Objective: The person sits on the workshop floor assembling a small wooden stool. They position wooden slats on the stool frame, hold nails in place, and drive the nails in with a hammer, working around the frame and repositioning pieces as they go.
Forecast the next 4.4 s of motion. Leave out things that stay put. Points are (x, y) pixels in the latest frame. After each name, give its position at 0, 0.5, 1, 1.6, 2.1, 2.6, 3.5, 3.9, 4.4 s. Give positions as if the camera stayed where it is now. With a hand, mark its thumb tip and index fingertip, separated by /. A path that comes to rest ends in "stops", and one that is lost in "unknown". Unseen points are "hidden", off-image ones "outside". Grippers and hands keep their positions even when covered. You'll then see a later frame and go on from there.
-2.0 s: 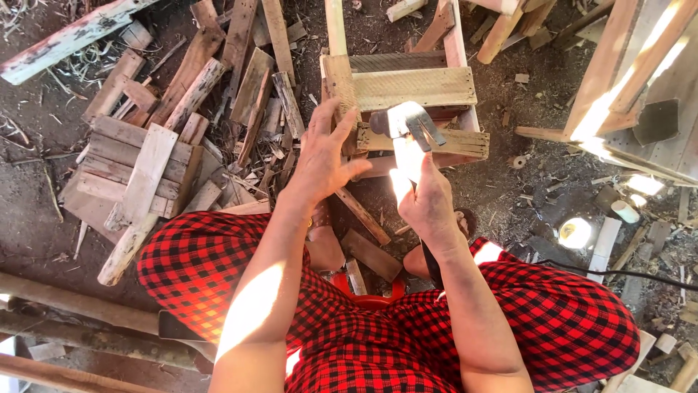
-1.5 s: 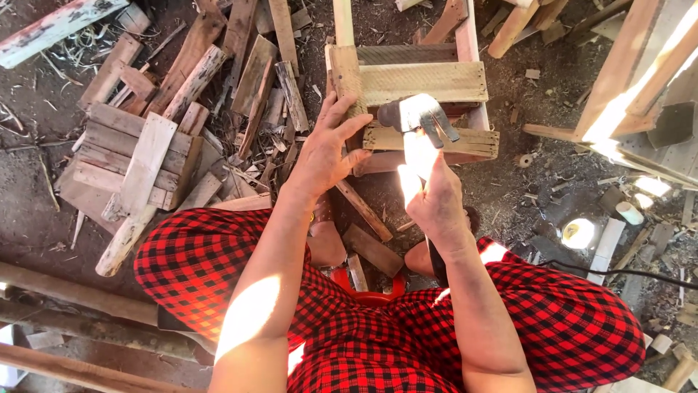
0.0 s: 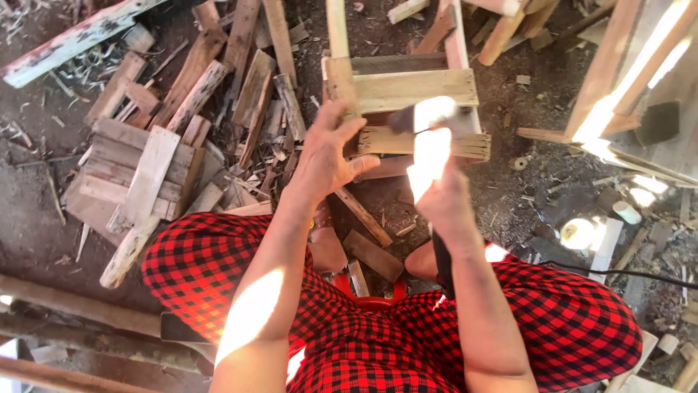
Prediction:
claw hammer: (429, 146) (413, 160) (416, 159) (409, 141) (417, 141) (411, 148) (412, 142) (416, 143) (423, 149)
left hand: (376, 156)/(363, 122) (364, 131)/(348, 142) (371, 154)/(363, 125) (378, 157)/(368, 124) (375, 155)/(366, 124) (370, 159)/(368, 121) (372, 159)/(366, 122) (371, 160)/(366, 127) (374, 159)/(364, 121)
right hand: (428, 179)/(443, 130) (399, 177)/(423, 144) (406, 177)/(424, 148) (425, 179)/(419, 133) (418, 162)/(416, 108) (423, 181)/(414, 145) (420, 177)/(414, 135) (408, 173)/(422, 126) (427, 173)/(434, 130)

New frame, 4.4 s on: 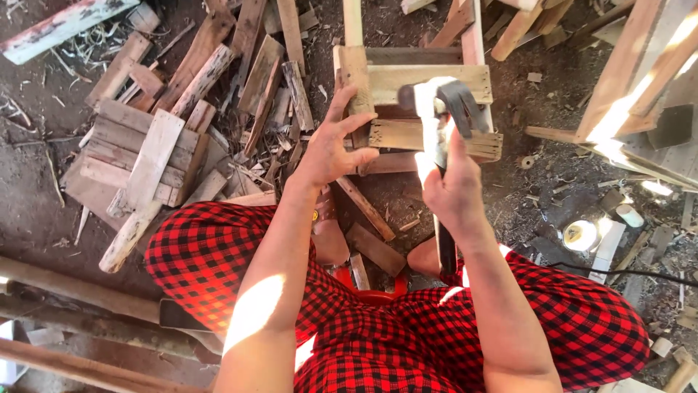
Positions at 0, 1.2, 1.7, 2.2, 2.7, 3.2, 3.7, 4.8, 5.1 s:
claw hammer: (436, 140) (425, 155) (446, 154) (439, 160) (416, 162) (413, 162) (415, 164) (421, 164) (445, 152)
left hand: (385, 148)/(376, 110) (378, 119)/(344, 87) (390, 130)/(384, 110) (387, 121)/(388, 117) (377, 107)/(340, 89) (365, 120)/(339, 96) (368, 144)/(354, 132) (378, 131)/(351, 126) (379, 128)/(344, 113)
right hand: (439, 164)/(448, 120) (427, 175)/(434, 141) (436, 181)/(456, 144) (425, 175)/(445, 146) (408, 167)/(418, 135) (394, 180)/(424, 144) (407, 200)/(417, 155) (414, 196)/(438, 149) (442, 187)/(470, 136)

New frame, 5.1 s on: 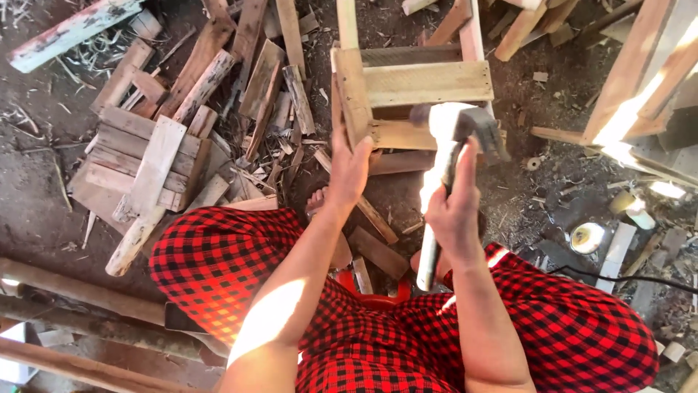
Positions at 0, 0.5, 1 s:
claw hammer: (445, 157) (452, 165) (426, 161)
left hand: (379, 133)/(345, 119) (365, 100)/(350, 90) (376, 92)/(340, 73)
right hand: (442, 192)/(470, 141) (445, 193)/(469, 146) (418, 169)/(439, 136)

